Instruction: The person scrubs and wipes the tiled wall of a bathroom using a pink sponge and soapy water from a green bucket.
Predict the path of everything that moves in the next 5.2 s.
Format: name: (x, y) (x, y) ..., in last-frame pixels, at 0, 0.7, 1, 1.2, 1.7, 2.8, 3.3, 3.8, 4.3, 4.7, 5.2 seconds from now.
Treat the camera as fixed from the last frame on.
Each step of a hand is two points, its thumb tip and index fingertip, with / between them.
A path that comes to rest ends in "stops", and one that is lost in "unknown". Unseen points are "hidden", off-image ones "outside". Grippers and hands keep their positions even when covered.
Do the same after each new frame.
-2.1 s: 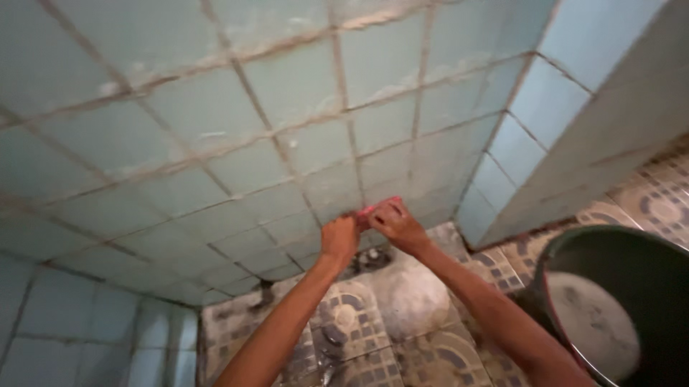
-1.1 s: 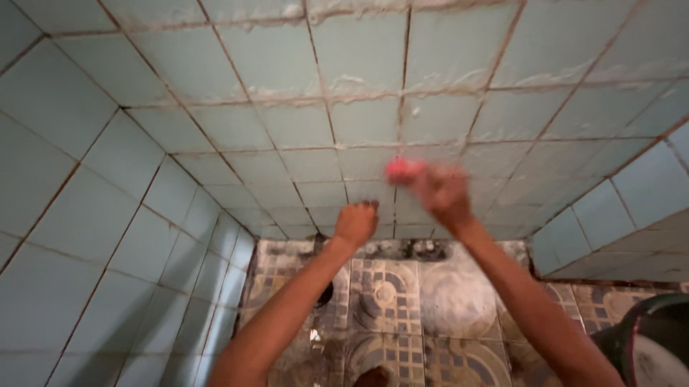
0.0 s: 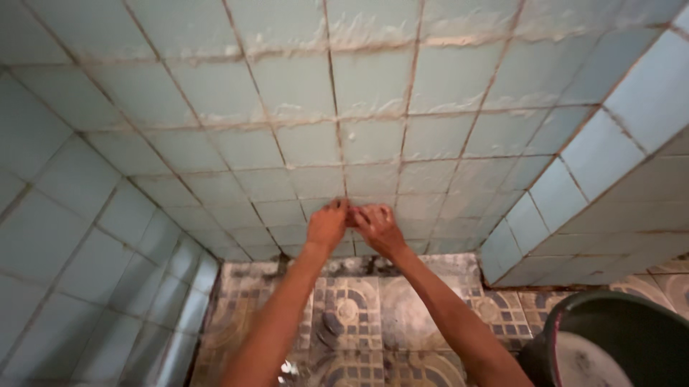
pink scrubbing sponge: (353, 216) (358, 179) (350, 155) (347, 187) (343, 165) (331, 203) (305, 166) (291, 219) (289, 169) (311, 217) (300, 169)
left hand: (344, 218)/(344, 205) (349, 186)/(343, 172) (338, 165)/(330, 152) (342, 197)/(338, 186) (334, 176)/(327, 165) (326, 209)/(320, 204) (290, 174)/(282, 161) (285, 222)/(282, 217) (271, 173)/(263, 158) (304, 219)/(300, 216) (287, 174)/(277, 161)
right hand: (354, 230)/(355, 213) (361, 194)/(361, 177) (353, 172)/(351, 153) (354, 200)/(349, 190) (351, 184)/(348, 165) (342, 214)/(332, 201) (325, 182)/(317, 163) (307, 223)/(298, 214) (310, 185)/(304, 166) (328, 224)/(321, 215) (320, 188)/(315, 167)

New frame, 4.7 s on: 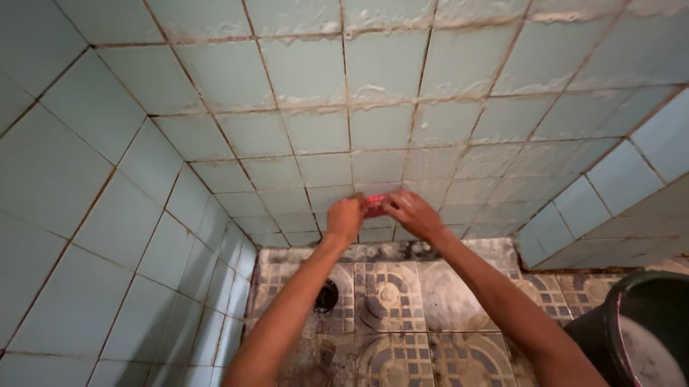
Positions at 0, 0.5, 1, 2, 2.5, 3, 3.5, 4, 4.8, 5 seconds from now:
pink scrubbing sponge: (375, 204) (385, 155) (382, 190) (376, 207) (378, 223) (375, 231) (422, 230) (463, 226) (334, 224) (322, 226)
left hand: (367, 206)/(362, 203) (374, 160)/(365, 147) (373, 195)/(365, 189) (370, 216)/(363, 210) (364, 229)/(362, 231) (366, 233)/(364, 236) (408, 239)/(407, 241) (451, 229)/(451, 226) (329, 229)/(327, 232) (315, 228)/(317, 225)
right hand: (395, 211)/(386, 203) (400, 175)/(402, 154) (401, 200)/(393, 185) (397, 216)/(384, 205) (385, 227)/(378, 224) (384, 236)/(377, 231) (427, 237)/(418, 229) (474, 230)/(470, 223) (350, 233)/(341, 227) (335, 234)/(325, 230)

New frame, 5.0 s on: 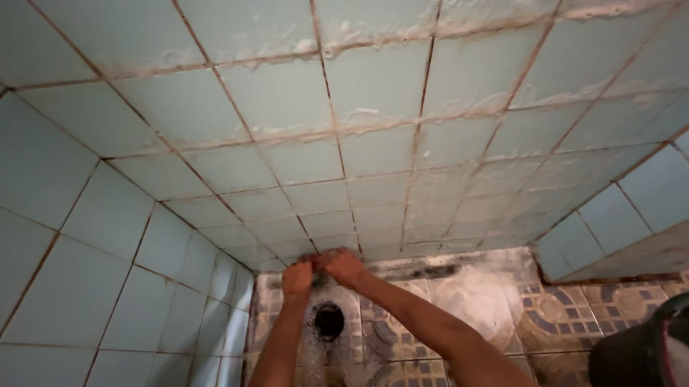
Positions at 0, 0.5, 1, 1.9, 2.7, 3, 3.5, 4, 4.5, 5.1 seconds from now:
pink scrubbing sponge: (317, 262) (389, 259) (476, 252) (394, 207) (380, 213) (364, 213) (336, 208) (320, 254) (282, 228) (242, 210)
left hand: (309, 264)/(311, 260) (380, 261)/(378, 263) (456, 259)/(460, 248) (380, 217)/(372, 203) (366, 222)/(356, 210) (351, 221)/(339, 209) (323, 220)/(312, 208) (309, 262)/(301, 253) (273, 239)/(258, 227) (234, 226)/(209, 209)
right hand: (332, 271)/(321, 267) (400, 264)/(392, 256) (492, 260)/(483, 250) (415, 218)/(414, 201) (402, 222)/(399, 209) (386, 227)/(384, 213) (363, 224)/(359, 208) (344, 256)/(331, 248) (312, 239)/(304, 227) (275, 226)/(268, 208)

